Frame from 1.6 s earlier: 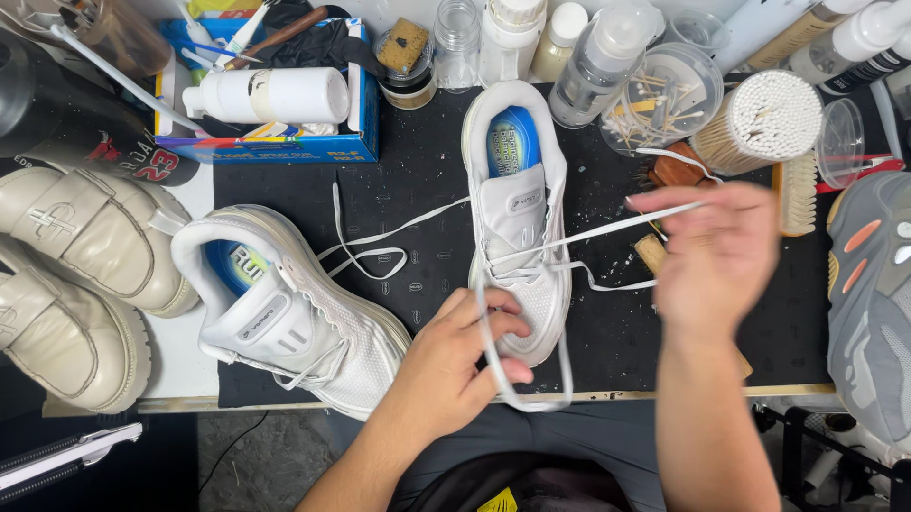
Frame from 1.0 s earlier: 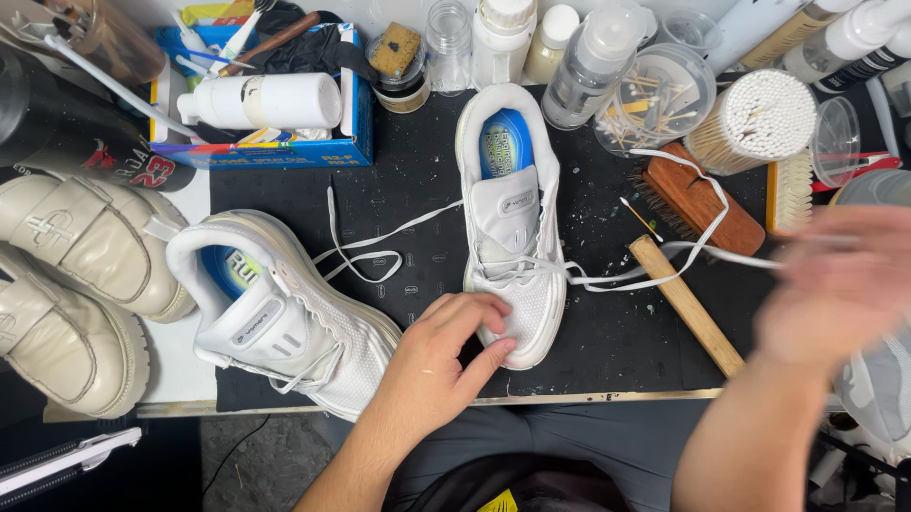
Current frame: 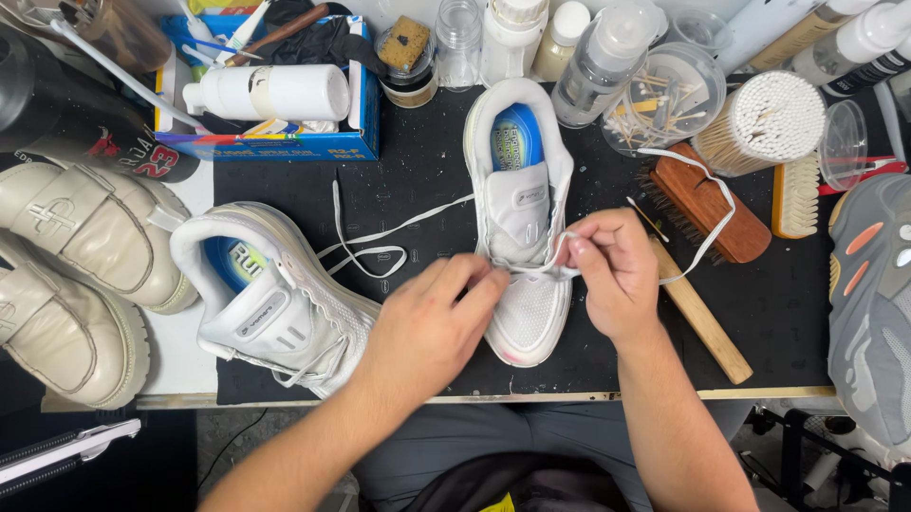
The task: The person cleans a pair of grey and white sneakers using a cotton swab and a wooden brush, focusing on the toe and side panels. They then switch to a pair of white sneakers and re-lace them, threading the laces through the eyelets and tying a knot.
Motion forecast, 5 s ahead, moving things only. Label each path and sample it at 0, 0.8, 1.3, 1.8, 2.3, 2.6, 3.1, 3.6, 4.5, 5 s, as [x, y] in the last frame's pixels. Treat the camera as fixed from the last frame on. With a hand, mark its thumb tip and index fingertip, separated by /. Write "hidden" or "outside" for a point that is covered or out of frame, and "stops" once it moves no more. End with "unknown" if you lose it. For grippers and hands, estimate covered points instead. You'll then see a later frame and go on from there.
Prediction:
white shoelace: [538, 269] [537, 266] [528, 263] [534, 264] [546, 259] [552, 256] [552, 258] [550, 254] [541, 267] [538, 266]
left hand: [490, 306]/[498, 281] [502, 286]/[499, 267] [491, 279]/[473, 272] [498, 272]/[490, 256] [534, 217]/[530, 117] [511, 222]/[545, 147] [534, 226]/[518, 175] [530, 221]/[542, 189] [268, 169]/[270, 150] [487, 354]/[482, 328]
right hand: [578, 244]/[581, 237] [539, 256]/[552, 240] [553, 261]/[563, 254] [586, 229]/[594, 236] [595, 227]/[606, 232] [608, 221]/[616, 227] [606, 221]/[613, 223] [608, 209]/[610, 214] [685, 168]/[699, 159] [609, 256]/[608, 237]

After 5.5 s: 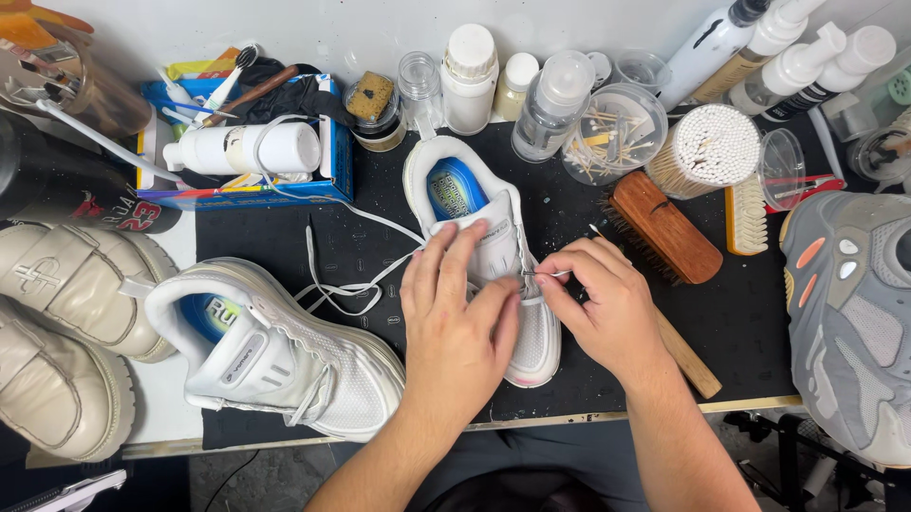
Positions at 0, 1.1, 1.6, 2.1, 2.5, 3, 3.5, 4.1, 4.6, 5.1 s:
white sneaker with blue insole: [491, 256] [480, 260] [480, 260] [478, 261] [480, 262] [480, 260] stops
white shoelace: [522, 289] [479, 284] [458, 285] [477, 292] [487, 296] [484, 290] [474, 292] [452, 282] [455, 282] [480, 284]
left hand: [514, 303]/[511, 285] [247, 305]/[250, 296] outside [429, 301]/[424, 274] [472, 298]/[465, 281] [464, 299]/[452, 284] [458, 286]/[444, 272] [439, 296]/[429, 285] [444, 289]/[443, 261] [452, 289]/[437, 266]
right hand: [542, 280]/[545, 269] [548, 285]/[507, 255] [530, 272]/[510, 253] [521, 278]/[510, 260] [508, 296]/[504, 282] [511, 295]/[505, 267] [497, 299]/[508, 259] [468, 309]/[468, 279] [470, 296]/[478, 287] [514, 295]/[528, 280]

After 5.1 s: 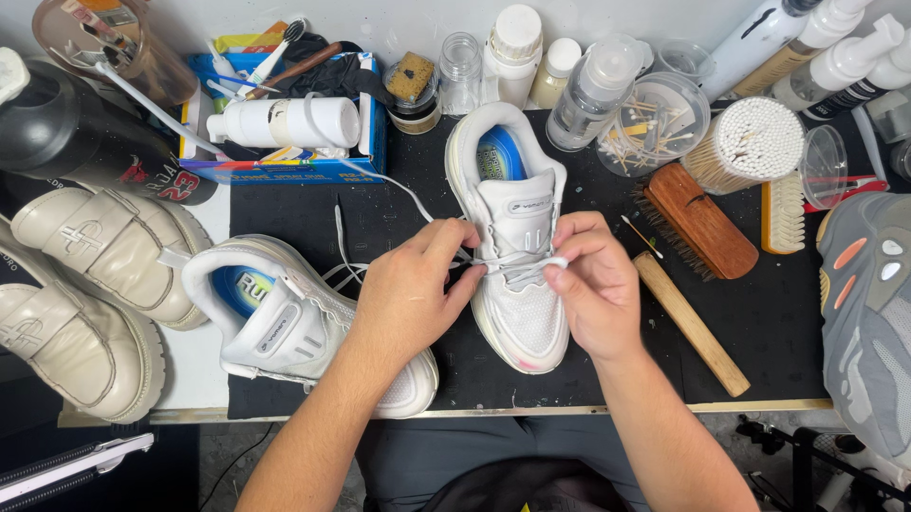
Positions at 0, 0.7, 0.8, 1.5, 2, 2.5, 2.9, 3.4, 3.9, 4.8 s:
white shoelace: [515, 265] [520, 265] [523, 266] [521, 270] [482, 262] [481, 262] [478, 260] [533, 259] [535, 268] [522, 254]
left hand: [484, 271]/[471, 246] [447, 253]/[437, 288] [429, 249]/[423, 293] [454, 280]/[462, 251] [473, 274]/[472, 262] [479, 269]/[464, 241] [479, 270]/[485, 239] [459, 275]/[483, 244] [475, 270]/[488, 246] [487, 273]/[495, 240]
right hand: [545, 280]/[560, 265] [693, 232]/[703, 218] [717, 213]/[733, 203] [585, 261]/[583, 242] [502, 272]/[497, 258] [505, 269]/[496, 256] [505, 264]/[503, 252] [867, 228]/[855, 221] [689, 244]/[701, 228] [541, 250]/[543, 237]

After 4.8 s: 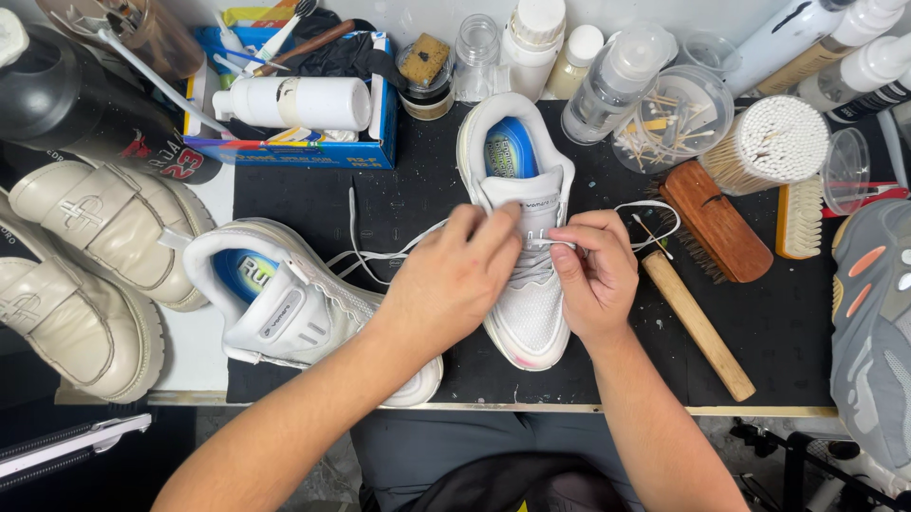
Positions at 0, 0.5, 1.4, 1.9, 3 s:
white sneaker with blue insole: [518, 230] [520, 233] [518, 235] [534, 240] [538, 242]
left hand: [497, 270]/[507, 236] [504, 276]/[497, 256] [494, 260]/[489, 249] [541, 223]/[550, 160] [437, 254]/[448, 258]
right hand: [552, 247]/[555, 234] [554, 247]/[565, 240] [570, 258]/[577, 254] [587, 249]/[600, 243] [660, 255]/[659, 231]

